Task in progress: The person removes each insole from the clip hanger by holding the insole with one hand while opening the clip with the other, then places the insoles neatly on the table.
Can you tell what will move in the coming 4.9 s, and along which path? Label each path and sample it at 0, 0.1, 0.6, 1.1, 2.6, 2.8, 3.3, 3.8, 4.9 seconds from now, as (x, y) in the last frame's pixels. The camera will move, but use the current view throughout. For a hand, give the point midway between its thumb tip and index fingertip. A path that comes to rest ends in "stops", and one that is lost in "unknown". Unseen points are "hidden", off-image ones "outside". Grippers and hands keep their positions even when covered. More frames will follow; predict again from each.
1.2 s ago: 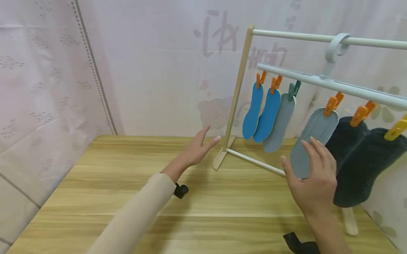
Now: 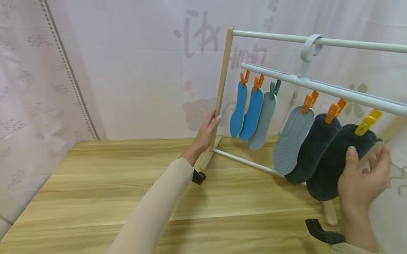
wooden drying rack with white rails: (308, 114) (308, 114) (305, 115) (304, 114) (299, 109) (297, 109) (291, 108) (290, 107) (288, 106)
pale blue clip hanger: (302, 80) (301, 80) (302, 80) (300, 81) (300, 81) (298, 81) (296, 81) (293, 79) (293, 79)
black fleece insole: (337, 161) (338, 160) (342, 152) (338, 141) stops
black fleece insole: (314, 148) (315, 148) (317, 143) (318, 137) (319, 136) (322, 137) (327, 138) stops
yellow clip: (368, 123) (368, 122) (369, 115) (364, 106) (364, 106) stops
orange clip: (335, 111) (335, 111) (337, 107) (335, 103) stops
left hand: (224, 112) (224, 112) (224, 113) (228, 115) (229, 116) (230, 116) (228, 117) (230, 119) (231, 122)
right hand: (379, 148) (378, 149) (374, 150) (369, 147) (370, 148) (370, 146) (366, 145) stops

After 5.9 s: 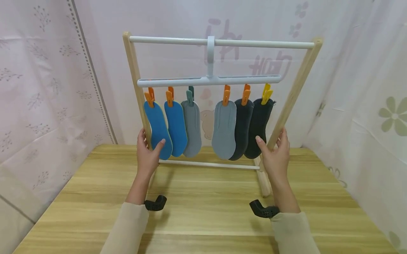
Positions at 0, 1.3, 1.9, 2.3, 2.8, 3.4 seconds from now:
black fleece insole: (258, 127) (259, 126) (259, 126) (259, 126) (250, 126) (247, 123)
left hand: (161, 133) (237, 151) (273, 152) (266, 148) (256, 145) (253, 145)
right hand: (278, 132) (293, 129) (294, 132) (290, 132) (290, 133) (283, 142)

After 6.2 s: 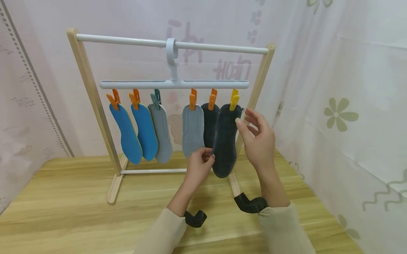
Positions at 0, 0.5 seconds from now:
right hand: (249, 115) (243, 96)

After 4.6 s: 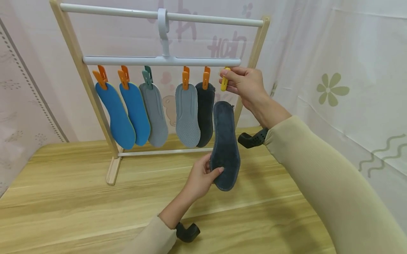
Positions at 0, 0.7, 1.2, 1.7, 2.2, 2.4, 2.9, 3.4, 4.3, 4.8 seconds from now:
black fleece insole: (225, 146) (229, 161) (225, 168) (225, 174) (225, 177) (224, 178) stops
left hand: (231, 162) (235, 173) (232, 175) (233, 178) (235, 185) (236, 187) (236, 186) (227, 178) (230, 153) (220, 140)

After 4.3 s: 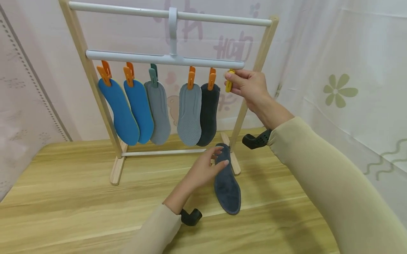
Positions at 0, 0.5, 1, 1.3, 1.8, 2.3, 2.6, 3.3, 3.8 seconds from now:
black fleece insole: (209, 114) (209, 114) (207, 115) (208, 115) (211, 115) (216, 119) (216, 123) (220, 128) (218, 130)
left hand: (232, 154) (222, 140) (210, 137) unknown

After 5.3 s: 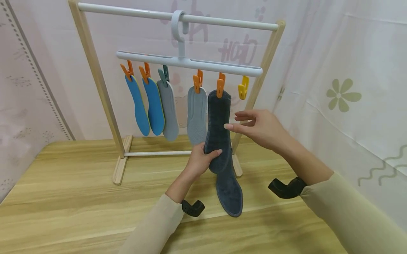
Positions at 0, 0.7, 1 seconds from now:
right hand: (237, 120) (227, 90) (222, 79)

